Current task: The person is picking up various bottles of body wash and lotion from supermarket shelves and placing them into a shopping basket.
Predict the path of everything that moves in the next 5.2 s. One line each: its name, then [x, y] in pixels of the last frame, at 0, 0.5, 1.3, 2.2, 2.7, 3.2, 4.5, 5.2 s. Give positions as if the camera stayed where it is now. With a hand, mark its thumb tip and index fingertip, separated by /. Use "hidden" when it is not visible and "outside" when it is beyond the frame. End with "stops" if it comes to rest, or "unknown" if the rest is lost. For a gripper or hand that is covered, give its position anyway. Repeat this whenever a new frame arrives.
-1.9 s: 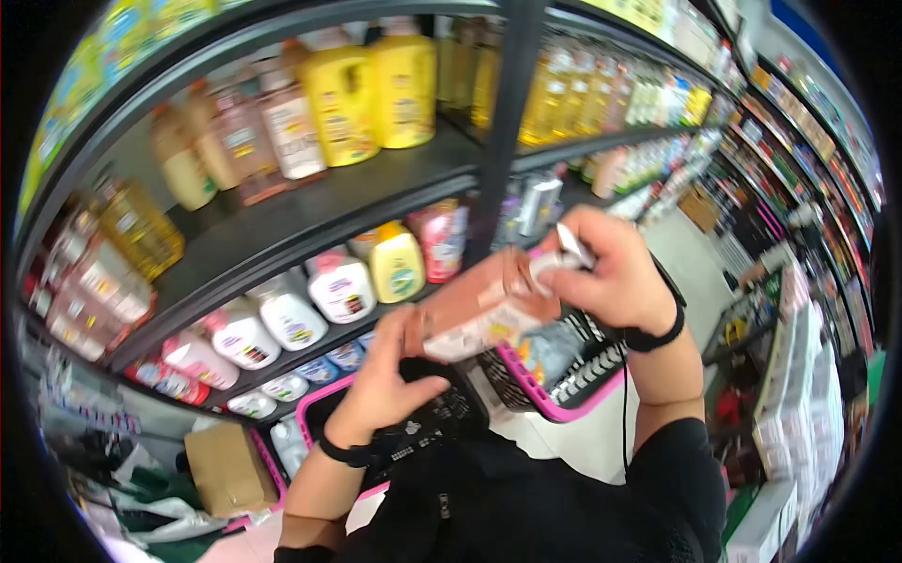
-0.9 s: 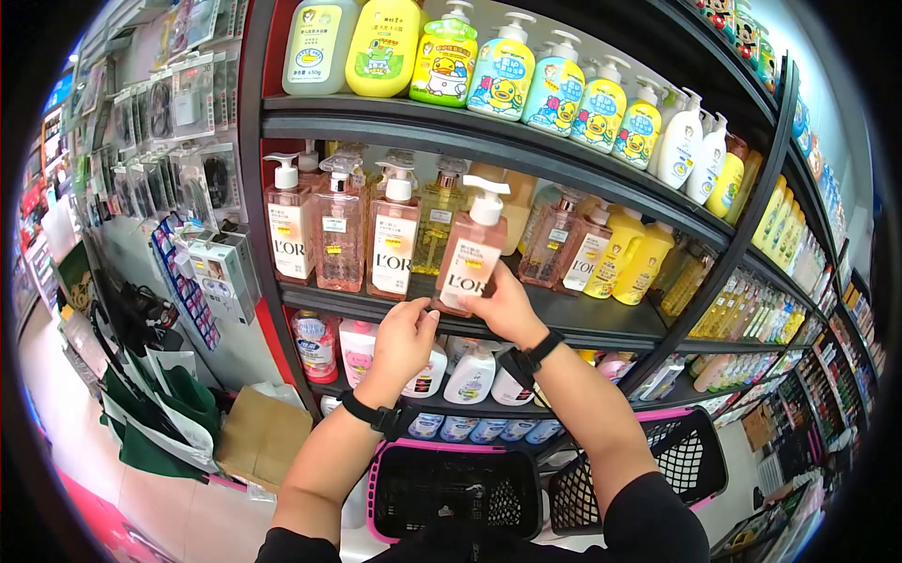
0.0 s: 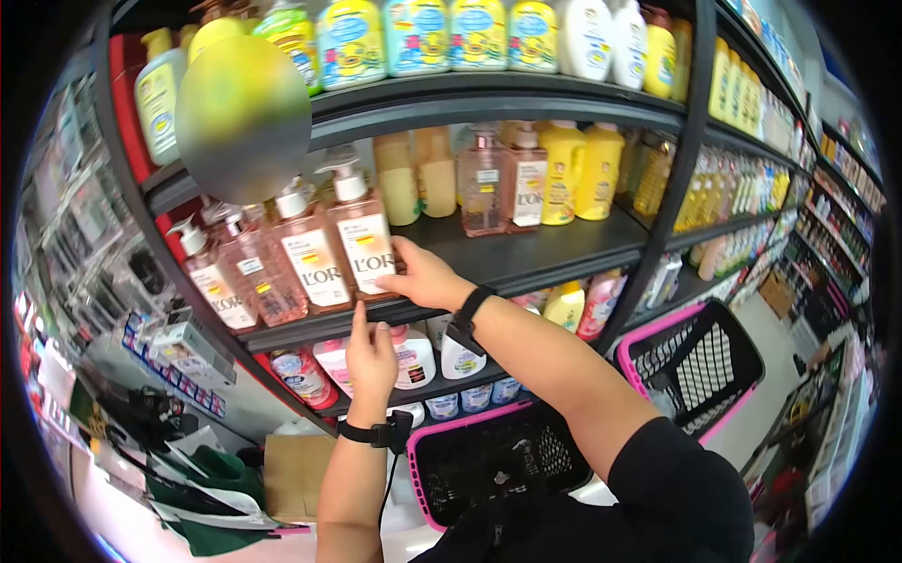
cream bottle with orange pump: hidden [666, 379] [647, 382] [685, 347] [704, 335] [635, 266] [634, 186] [633, 197]
left hand: [381, 327]/[360, 304] [390, 356]/[379, 332] [571, 435]/[561, 431] [602, 410]/[590, 390] [680, 397]/[665, 347] [611, 334]/[582, 292] [620, 223]/[605, 199] [621, 222]/[604, 197]
right hand: [380, 283]/[381, 245] [484, 381]/[485, 342] [636, 385]/[633, 368] [681, 354]/[684, 344] [710, 325]/[713, 307] [629, 274]/[615, 238] [655, 295]/[661, 268] [653, 406]/[643, 395]

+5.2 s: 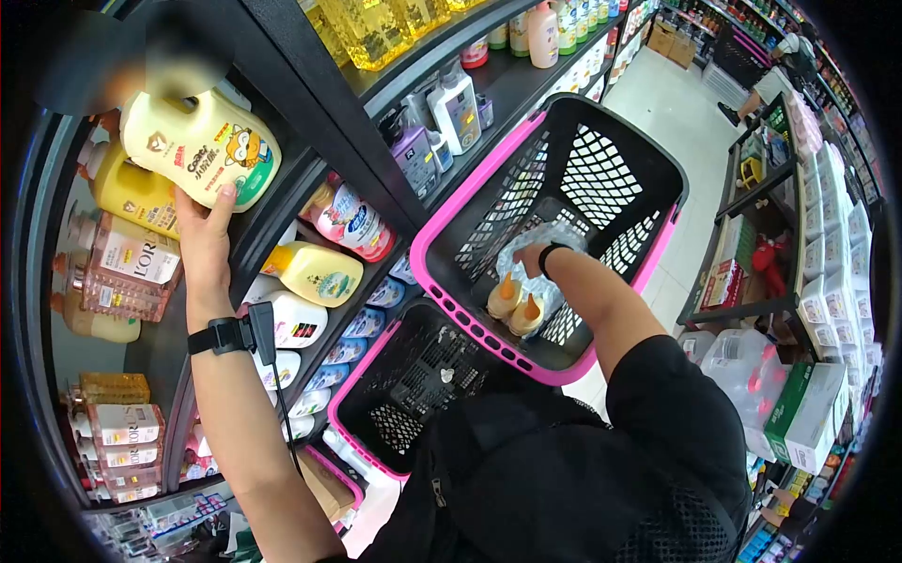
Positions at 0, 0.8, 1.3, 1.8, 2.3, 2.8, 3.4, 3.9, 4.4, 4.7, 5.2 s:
cream bottle with orange pump: [503, 298] [506, 283] [309, 290] [140, 308] [130, 277] [126, 264] [137, 238] [136, 238] [136, 237] [147, 258] [147, 258]
cream bottle with orange pump: [526, 315] [526, 315] [526, 315] [526, 315] [526, 315] [526, 315] [526, 315] [526, 315] [525, 317] [526, 317] [405, 333]
left hand: [229, 182]/[201, 160] [187, 211]/[156, 208] [379, 383]/[296, 294] [177, 366]/[147, 323] [163, 318]/[134, 281] [176, 288]/[139, 261] [179, 274]/[148, 248] unknown
right hand: [530, 275]/[514, 262] [514, 293]/[511, 280] [303, 256]/[276, 221] [115, 257]/[119, 256] [110, 220]/[116, 210] [137, 257]/[138, 207] [481, 232]/[478, 188] [553, 278]/[533, 267] [545, 316]/[529, 310] [548, 317]/[534, 313] [472, 292]/[441, 277]

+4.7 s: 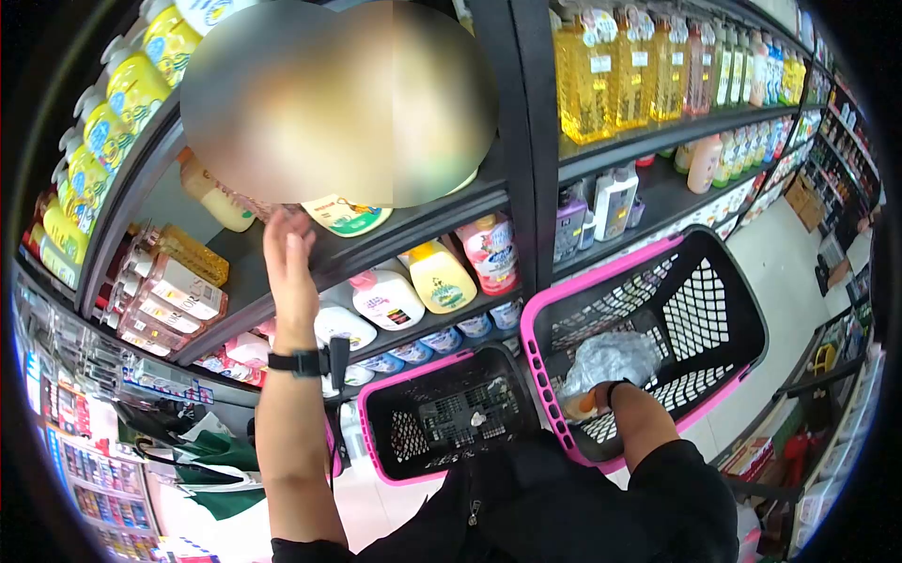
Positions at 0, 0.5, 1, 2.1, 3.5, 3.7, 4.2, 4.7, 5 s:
cream bottle with orange pump: [581, 405] [511, 382] [228, 320] [235, 220] [253, 214] stops
left hand: [295, 233]/[284, 210] [376, 364]/[367, 313] [274, 347]/[250, 297] [261, 260]/[242, 216] [577, 460]/[581, 434] [612, 459]/[610, 441] [613, 458]/[608, 454] [611, 465]/[611, 454] [616, 436]/[614, 424]
right hand: [597, 414]/[587, 405] [579, 362]/[562, 339] [234, 262]/[236, 259] [387, 378]/[380, 330] [676, 489]/[693, 468] [691, 500]/[707, 481] [715, 483]/[726, 465] [713, 413]/[717, 402] [722, 384]/[721, 371]

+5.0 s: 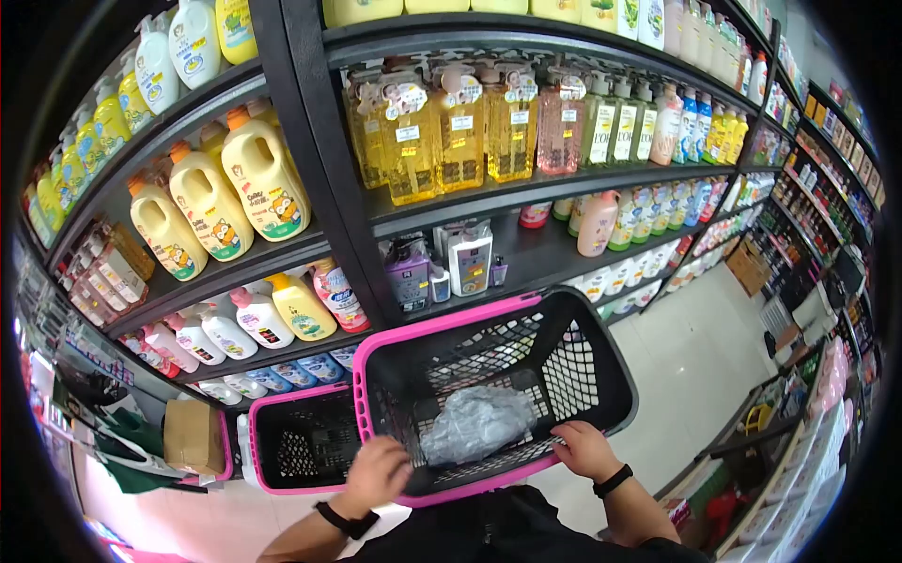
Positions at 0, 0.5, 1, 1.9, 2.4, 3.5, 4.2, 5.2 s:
clear yellow body wash bottle: [409, 144] [399, 142] [397, 145] [520, 376] [501, 415] [425, 398] stops
left hand: [409, 470]/[406, 457] [416, 172]/[367, 146] [414, 154]/[397, 143] [533, 410]/[513, 369] [496, 434]/[495, 387] [424, 399]/[421, 390] [426, 392]/[420, 386] [464, 150]/[437, 129]
right hand: [554, 446]/[555, 433] [592, 432]/[589, 422] [589, 431]/[588, 422] [529, 384]/[520, 334] [503, 441]/[498, 397] [535, 439]/[537, 423] [537, 444]/[536, 430] [575, 431]/[577, 426]

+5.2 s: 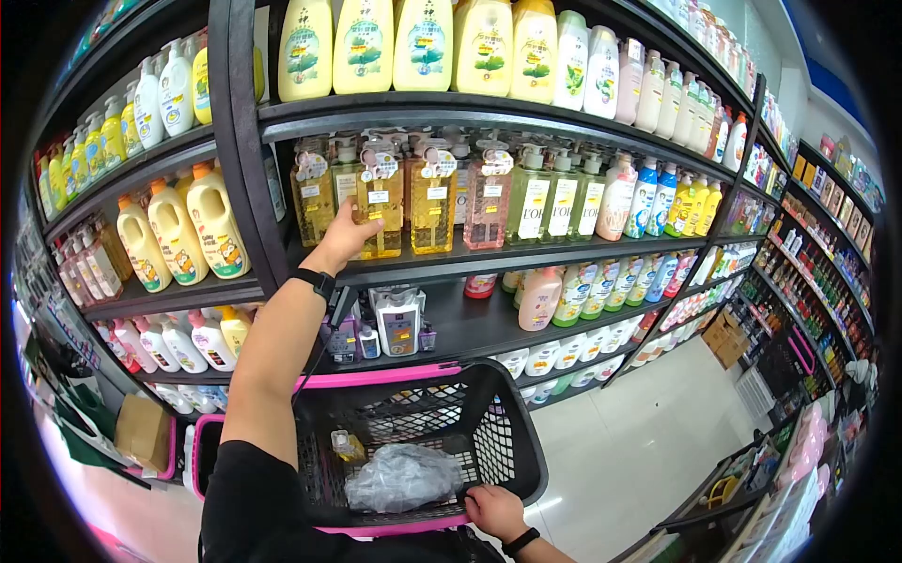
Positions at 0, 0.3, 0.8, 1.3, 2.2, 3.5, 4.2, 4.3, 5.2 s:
clear yellow body wash bottle: [378, 204] [373, 210] [370, 407] [349, 443] [368, 475] [346, 463] stops
clear yellow body wash bottle: [433, 201] [433, 201] [433, 201] [433, 201] [433, 201] [433, 201] [430, 202] [432, 203] [481, 433]
left hand: [382, 222]/[365, 199] [373, 231]/[363, 211] [379, 446]/[366, 398] [319, 452]/[311, 383] [364, 480]/[371, 471] [344, 459]/[344, 451] [423, 214]/[406, 196] [436, 215]/[418, 197] [482, 473]/[466, 425]
right hand: [468, 500]/[472, 496] [467, 500]/[470, 494] [393, 438]/[411, 374] [357, 465]/[362, 425] [445, 507]/[447, 493] [456, 509]/[457, 498] [483, 494]/[485, 486] [484, 495]/[486, 486] [489, 444]/[477, 399]

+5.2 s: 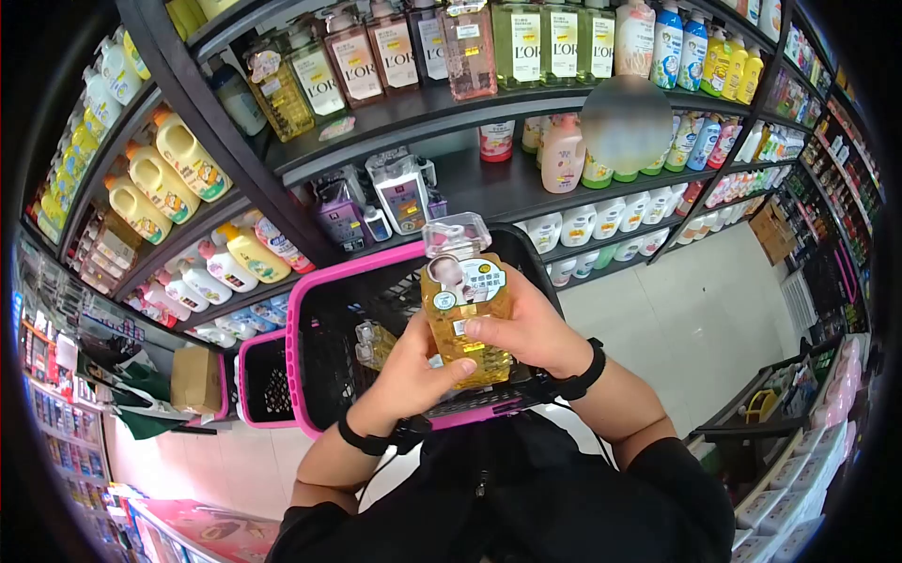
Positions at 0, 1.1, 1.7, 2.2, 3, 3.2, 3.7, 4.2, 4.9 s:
clear yellow body wash bottle: [467, 312] [408, 359] [382, 376] [379, 368] [381, 372] [381, 372] [381, 372] [381, 372] hidden
clear pink body wash bottle: [469, 49] [469, 49] [469, 49] [469, 49] [469, 49] [469, 49] [457, 49] [491, 249] [400, 351]
left hand: [472, 365]/[454, 302] [406, 370]/[410, 352] [381, 381]/[381, 375] [373, 370]/[372, 363] [434, 191]/[431, 173] [455, 82]/[421, 58] [464, 72]/[444, 57] [509, 304]/[485, 253] [367, 362]/[373, 308]
right hand: [464, 327]/[457, 267] [475, 405]/[473, 378] [480, 385]/[481, 382] [480, 384]/[483, 382] [526, 384]/[525, 372] [574, 374]/[574, 360] [624, 354]/[623, 346] [545, 302]/[539, 226] [420, 381]/[421, 337]

